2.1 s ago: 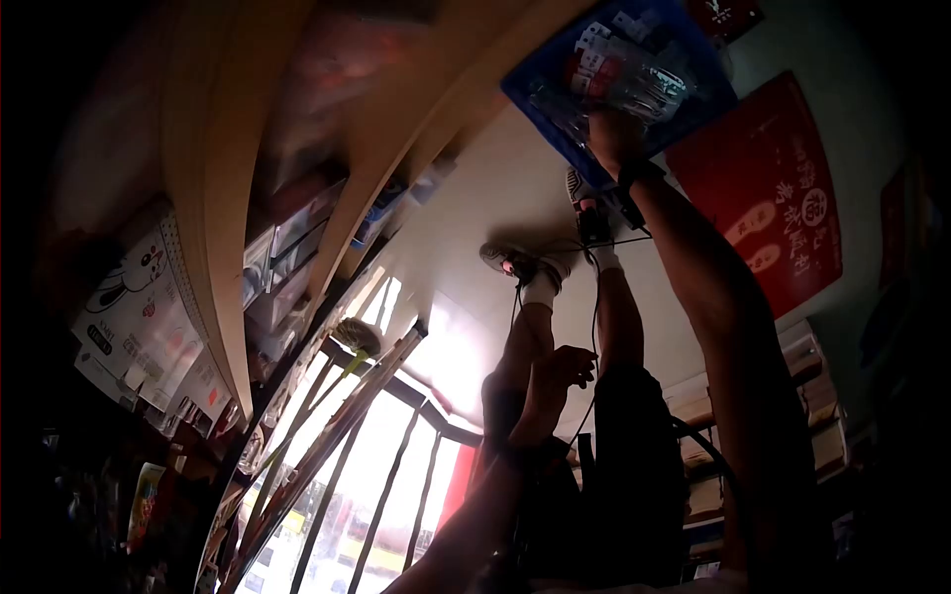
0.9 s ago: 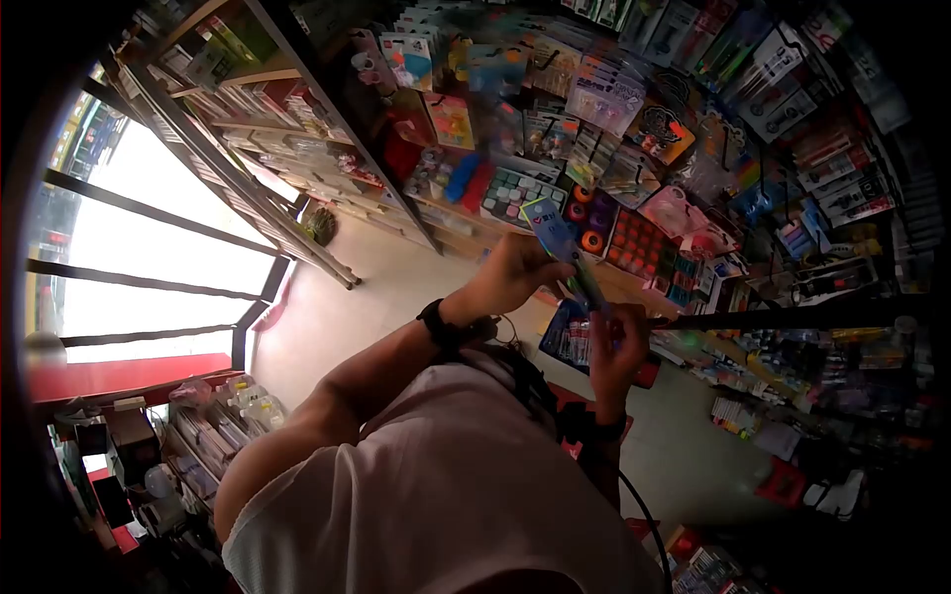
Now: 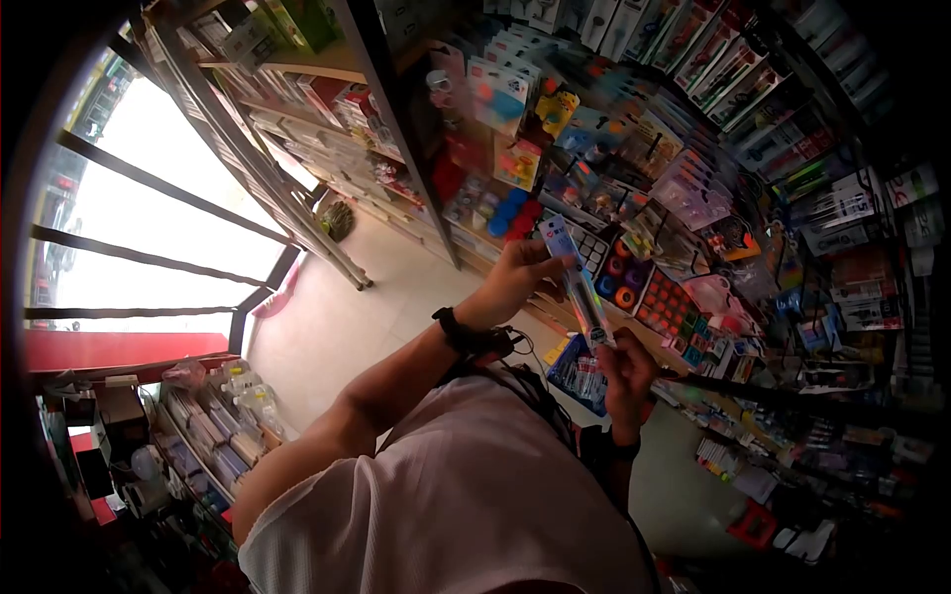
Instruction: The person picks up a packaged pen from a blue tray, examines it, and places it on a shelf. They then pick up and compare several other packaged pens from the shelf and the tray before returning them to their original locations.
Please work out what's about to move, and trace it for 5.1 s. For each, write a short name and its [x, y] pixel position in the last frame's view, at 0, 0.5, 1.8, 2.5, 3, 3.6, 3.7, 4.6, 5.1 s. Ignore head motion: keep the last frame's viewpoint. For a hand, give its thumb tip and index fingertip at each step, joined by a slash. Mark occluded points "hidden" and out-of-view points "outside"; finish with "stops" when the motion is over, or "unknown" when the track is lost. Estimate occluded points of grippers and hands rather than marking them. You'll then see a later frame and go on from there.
light-blue iridescent pen pack: [576, 285] [576, 270] [576, 280] [577, 277] [770, 285] [835, 281] [833, 279] [833, 207] hidden
left hand: [566, 254]/[574, 256] [572, 259]/[575, 265] [572, 271]/[570, 276] [580, 271]/[577, 281] [610, 294]/[617, 295] [593, 286]/[601, 289] [593, 287]/[602, 290] [574, 285]/[583, 287] [591, 302]/[596, 304]
right hand: [600, 344]/[608, 354] [604, 327]/[609, 338] [607, 334]/[611, 345] [607, 328]/[603, 336] [744, 358]/[740, 354] [797, 341]/[783, 341] [797, 339]/[781, 341] [812, 248]/[792, 244] [741, 377]/[747, 364]

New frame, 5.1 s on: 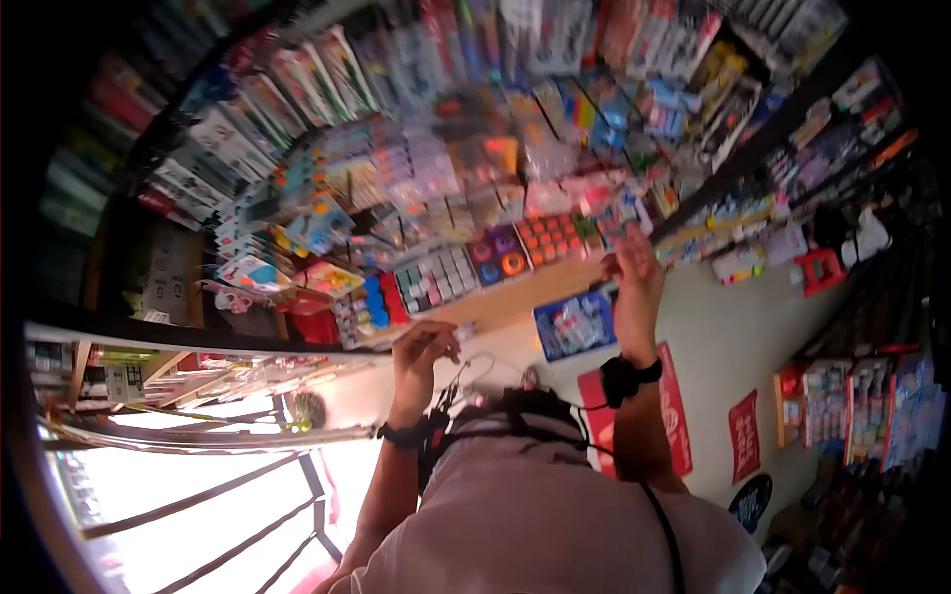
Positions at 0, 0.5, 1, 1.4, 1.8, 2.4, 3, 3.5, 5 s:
blue-topped white pen pack: hidden hidden hidden [568, 332] [569, 349] [432, 418] [272, 304] [183, 218] [232, 126]
left hand: [441, 332]/[451, 325] [531, 370]/[538, 371] [576, 336]/[601, 367] [579, 344]/[588, 367] [610, 393]/[613, 382] [465, 393]/[451, 378] [314, 336]/[296, 295] [309, 323]/[306, 303] [316, 330]/[319, 317]
right hand: [623, 240]/[624, 219] [601, 352]/[603, 355] [568, 340]/[569, 339] [573, 346]/[576, 343] [568, 364]/[579, 355] [472, 390]/[469, 362] [355, 333]/[366, 335] [260, 265]/[281, 275] [271, 194]/[306, 178]

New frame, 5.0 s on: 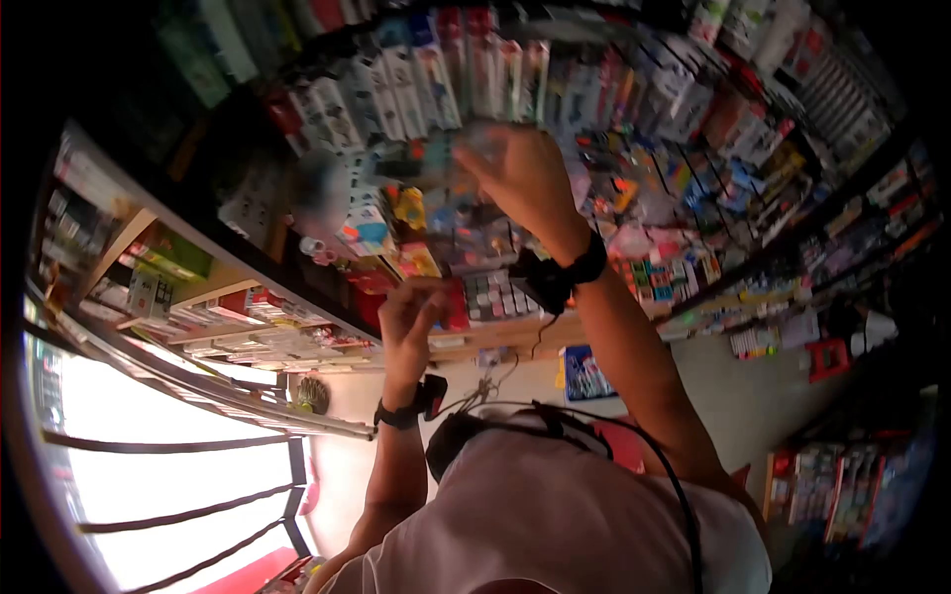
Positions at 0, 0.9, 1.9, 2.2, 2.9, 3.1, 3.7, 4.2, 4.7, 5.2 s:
blue-topped white pen pack: hidden hidden [591, 382] [585, 403] [500, 459] [494, 432] [528, 322] [473, 250] [431, 133] [436, 129]
blue-topped white pen pack: hidden hidden hidden [581, 404] [496, 464] [487, 438] [471, 351] [437, 321] [373, 313] [389, 296]
left hand: [438, 294]/[443, 283] [510, 402]/[510, 403] [484, 469]/[486, 472] [483, 466]/[494, 460] [495, 482]/[492, 472] [482, 456]/[479, 449] [470, 363]/[478, 354] [452, 342]/[446, 328] [384, 332]/[380, 332] [396, 318]/[395, 310]
right hand: [457, 151]/[482, 153] [595, 425]/[602, 426] [599, 386]/[601, 385] [585, 412]/[592, 412] [505, 466]/[511, 457] [495, 439]/[507, 427] [529, 343]/[525, 336] [477, 266]/[477, 255] [424, 186]/[426, 178] [428, 185]/[429, 174]

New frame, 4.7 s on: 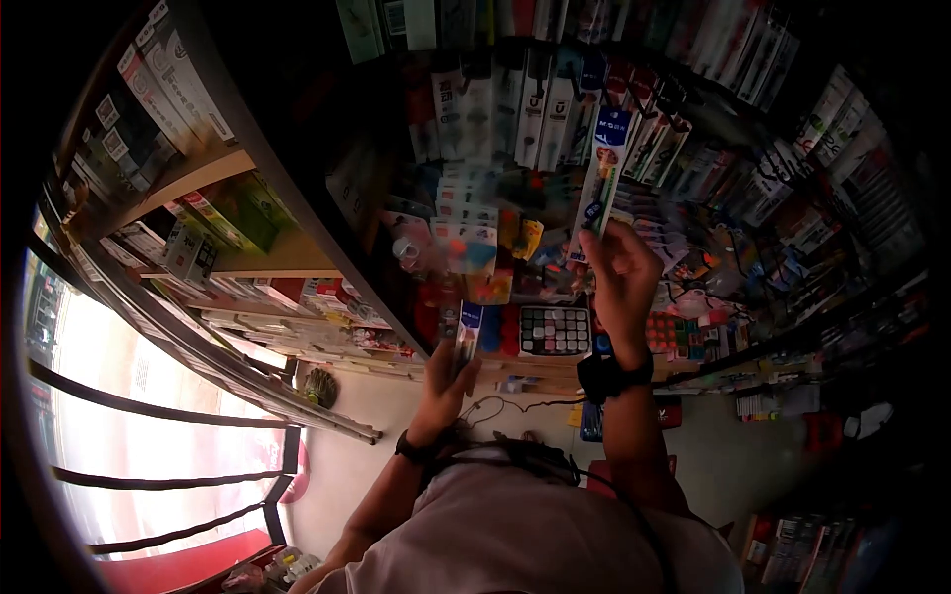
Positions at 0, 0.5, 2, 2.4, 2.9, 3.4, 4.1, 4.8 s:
blue-topped white pen pack: [467, 336] [484, 320] [559, 267] [607, 181] [607, 182] [605, 175] [585, 140] hidden
left hand: [476, 357]/[469, 355] [488, 345]/[486, 335] [560, 291]/[561, 283] [542, 329]/[538, 290] [509, 340]/[507, 311] [465, 351]/[462, 322] [439, 379]/[433, 361] [513, 408]/[510, 389]
right hand: [585, 233]/[582, 224] [593, 235]/[590, 223] [557, 314]/[555, 306] [597, 254]/[594, 247] [589, 246]/[591, 247] [588, 241]/[590, 241] [576, 184]/[579, 186] [624, 327]/[637, 318]

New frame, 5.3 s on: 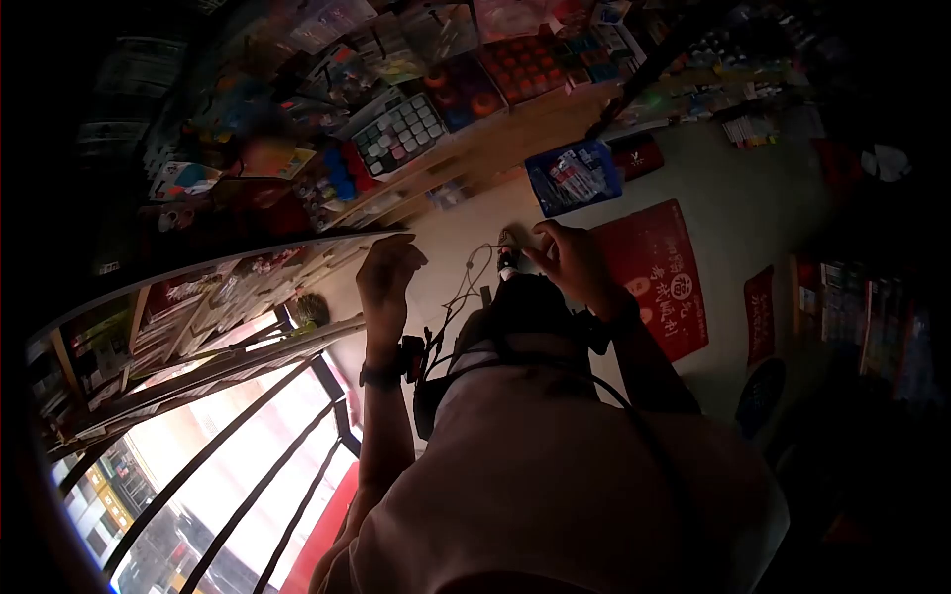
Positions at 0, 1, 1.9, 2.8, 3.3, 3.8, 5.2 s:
blue-topped white pen pack: hidden hidden hidden hidden hidden [473, 356] [379, 177]
bunch of blue-topped pen packs: hidden hidden hidden [568, 182] [517, 345] [443, 373] [355, 192]
left hand: [412, 255]/[413, 236] [527, 311]/[528, 302] [607, 334]/[608, 334] [571, 348]/[573, 345] [528, 355]/[496, 327] [465, 379]/[476, 354] [379, 194]/[386, 195]
right hand: [528, 245]/[537, 227] [643, 292]/[643, 268] [559, 201]/[569, 195] [580, 197]/[582, 192] [530, 345]/[514, 338] [504, 387]/[510, 377] [417, 203]/[410, 182]

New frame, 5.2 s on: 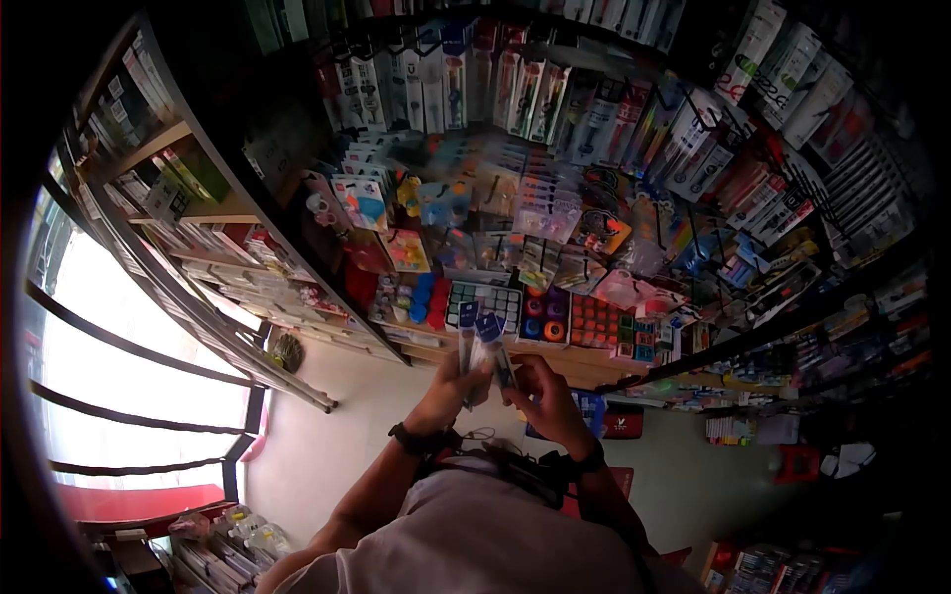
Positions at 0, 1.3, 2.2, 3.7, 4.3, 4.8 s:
blue-topped white pen pack: [496, 352] [436, 113] hidden hidden hidden hidden
blue-topped white pen pack: hidden hidden [391, 286] [411, 121] [446, 85] hidden
bunch of blue-topped pen packs: [470, 345] [334, 284] [376, 283] [360, 287] [356, 271] [368, 248]
left hand: [484, 360]/[485, 363] [335, 307]/[335, 310] [384, 306]/[391, 281] [373, 311]/[373, 298] [361, 293]/[363, 290] [374, 273]/[383, 268]
right hand: [508, 386]/[512, 370] [421, 143]/[431, 148] [375, 291]/[380, 283] [407, 96]/[420, 119] [439, 81]/[466, 93] [370, 250]/[385, 259]

